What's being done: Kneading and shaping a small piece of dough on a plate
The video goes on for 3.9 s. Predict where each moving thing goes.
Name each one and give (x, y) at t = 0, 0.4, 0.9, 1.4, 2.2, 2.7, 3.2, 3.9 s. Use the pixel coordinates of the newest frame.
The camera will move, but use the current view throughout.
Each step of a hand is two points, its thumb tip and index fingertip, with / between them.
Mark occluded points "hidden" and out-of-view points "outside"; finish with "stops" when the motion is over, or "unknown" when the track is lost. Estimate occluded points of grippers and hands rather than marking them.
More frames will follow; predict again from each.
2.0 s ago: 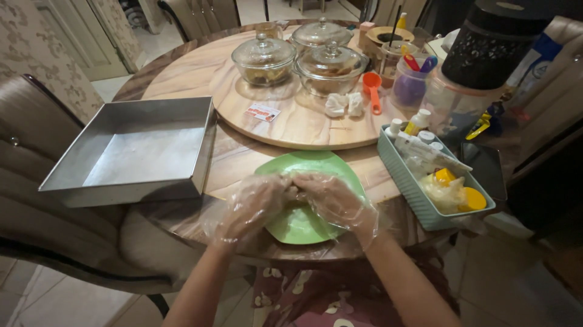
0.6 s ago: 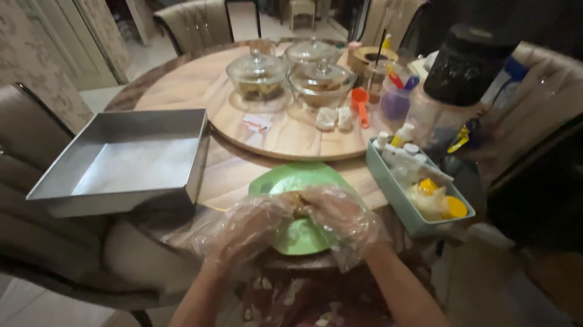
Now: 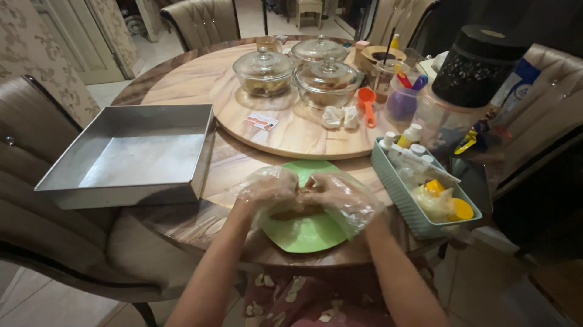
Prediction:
brown dough: (301, 203) (299, 205) (297, 205) (302, 201) (303, 188) (302, 196) (302, 197) (304, 187)
left hand: (309, 200)/(292, 192) (301, 207)/(300, 188) (299, 200)/(303, 197) (283, 202)/(286, 191) (293, 205)/(298, 186) (283, 197)/(288, 176) (303, 202)/(305, 192) (302, 191)/(304, 182)
right hand: (298, 200)/(306, 190) (303, 195)/(303, 190) (302, 186)/(306, 188) (310, 204)/(311, 195) (305, 200)/(309, 194) (320, 190)/(316, 191) (314, 191)/(307, 187) (303, 196)/(304, 199)

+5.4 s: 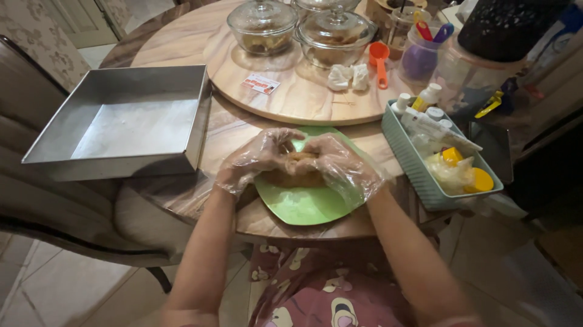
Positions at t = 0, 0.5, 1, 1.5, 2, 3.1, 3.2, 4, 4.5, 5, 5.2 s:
brown dough: (297, 172) (298, 164) (300, 175) (295, 174) (294, 173) (309, 166) (309, 163) (309, 174) stops
left hand: (299, 174)/(306, 139) (293, 179)/(300, 153) (293, 176)/(297, 156) (288, 164)/(286, 157) (290, 175)/(293, 154) (304, 155)/(305, 124) (303, 163)/(304, 129) (315, 171)/(313, 156) (303, 164)/(308, 157) (301, 163)/(307, 158) (305, 165)/(312, 156)
right hand: (294, 167)/(299, 164) (290, 187)/(291, 165) (293, 177)/(297, 174) (297, 169)/(297, 169) (292, 164)/(294, 164) (293, 144)/(296, 132) (295, 140)/(295, 125) (295, 140)/(287, 133) (300, 145)/(298, 137) (301, 157)/(298, 148) (303, 156)/(299, 142)

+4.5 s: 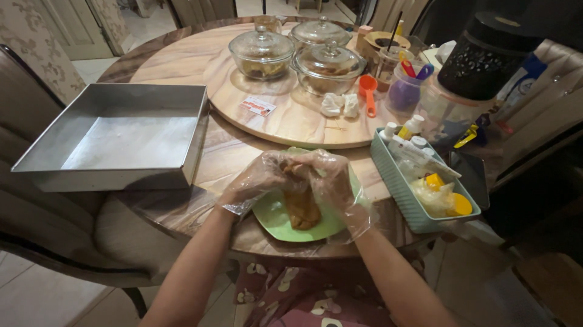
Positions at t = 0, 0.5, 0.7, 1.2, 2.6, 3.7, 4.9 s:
brown dough: (300, 196) (300, 200) (300, 198) (298, 204) (301, 200) (300, 197) (299, 181)
right hand: (294, 168)/(294, 160) (295, 179)/(293, 170) (297, 178)/(294, 164) (290, 180)/(283, 171) (303, 168)/(302, 177) (289, 192)/(286, 178) (293, 199)/(299, 165)

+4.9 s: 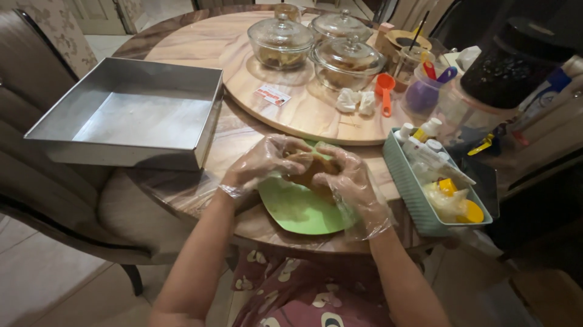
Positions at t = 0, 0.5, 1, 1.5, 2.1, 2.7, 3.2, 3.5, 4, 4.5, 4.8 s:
brown dough: (311, 172) (309, 172) (306, 178) (306, 179) (309, 179) (311, 183) (311, 184) (308, 188) (301, 185) (305, 186) (306, 186)
left hand: (309, 177)/(312, 160) (312, 179)/(314, 175) (312, 175)/(310, 173) (310, 165)/(310, 170) (309, 164)/(306, 169) (316, 170)/(313, 173) (306, 174)/(308, 168) (311, 192)/(313, 183) (273, 189)/(283, 176) (304, 187)/(303, 181) (314, 185)/(307, 174)
right hand: (304, 189)/(312, 156) (311, 187)/(305, 177) (320, 178)/(310, 175) (313, 171)/(309, 170) (320, 176)/(320, 180) (323, 193)/(322, 185) (326, 189)/(326, 159) (313, 210)/(301, 190) (311, 193)/(311, 186) (313, 185)/(320, 181) (314, 176)/(318, 173)

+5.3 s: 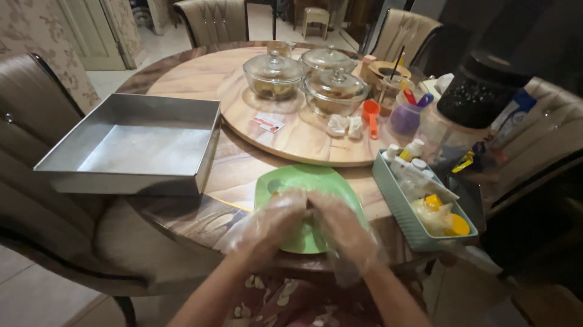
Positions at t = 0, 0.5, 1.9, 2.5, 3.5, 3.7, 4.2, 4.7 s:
brown dough: (308, 206) (301, 196) (299, 203) (300, 206) (302, 204) (297, 204) (305, 203) (300, 201)
left hand: (310, 214)/(315, 207) (319, 214)/(311, 214) (289, 205)/(285, 199) (294, 184)/(285, 184) (296, 181)/(287, 179) (298, 179)/(291, 174) (285, 192)/(282, 184) (291, 185)/(286, 178)
right hand: (313, 210)/(308, 196) (324, 217)/(324, 217) (319, 202)/(307, 197) (311, 198)/(311, 190) (310, 192)/(308, 188) (306, 184)/(307, 181) (319, 200)/(321, 191) (311, 187)/(314, 182)

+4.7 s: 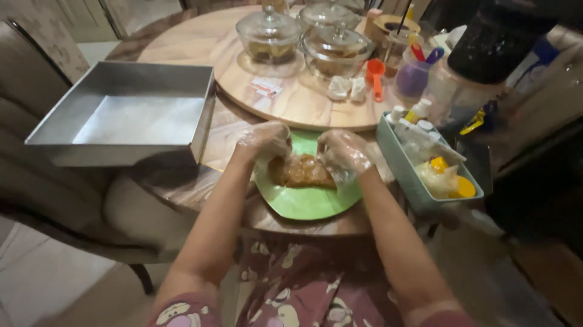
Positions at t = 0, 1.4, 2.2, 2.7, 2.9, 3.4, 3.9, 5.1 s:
left hand: (293, 156)/(287, 149) (295, 158)/(288, 155) (297, 166)/(289, 157) (303, 172)/(295, 160) (307, 196)/(307, 188) (305, 172)/(310, 175) (280, 219)/(295, 208) (292, 159)/(299, 144)
right hand: (313, 157)/(315, 152) (313, 160)/(314, 152) (306, 164)/(314, 159) (325, 164)/(325, 156) (326, 191)/(319, 167) (337, 173)/(321, 154) (359, 176)/(331, 174) (317, 176)/(314, 176)

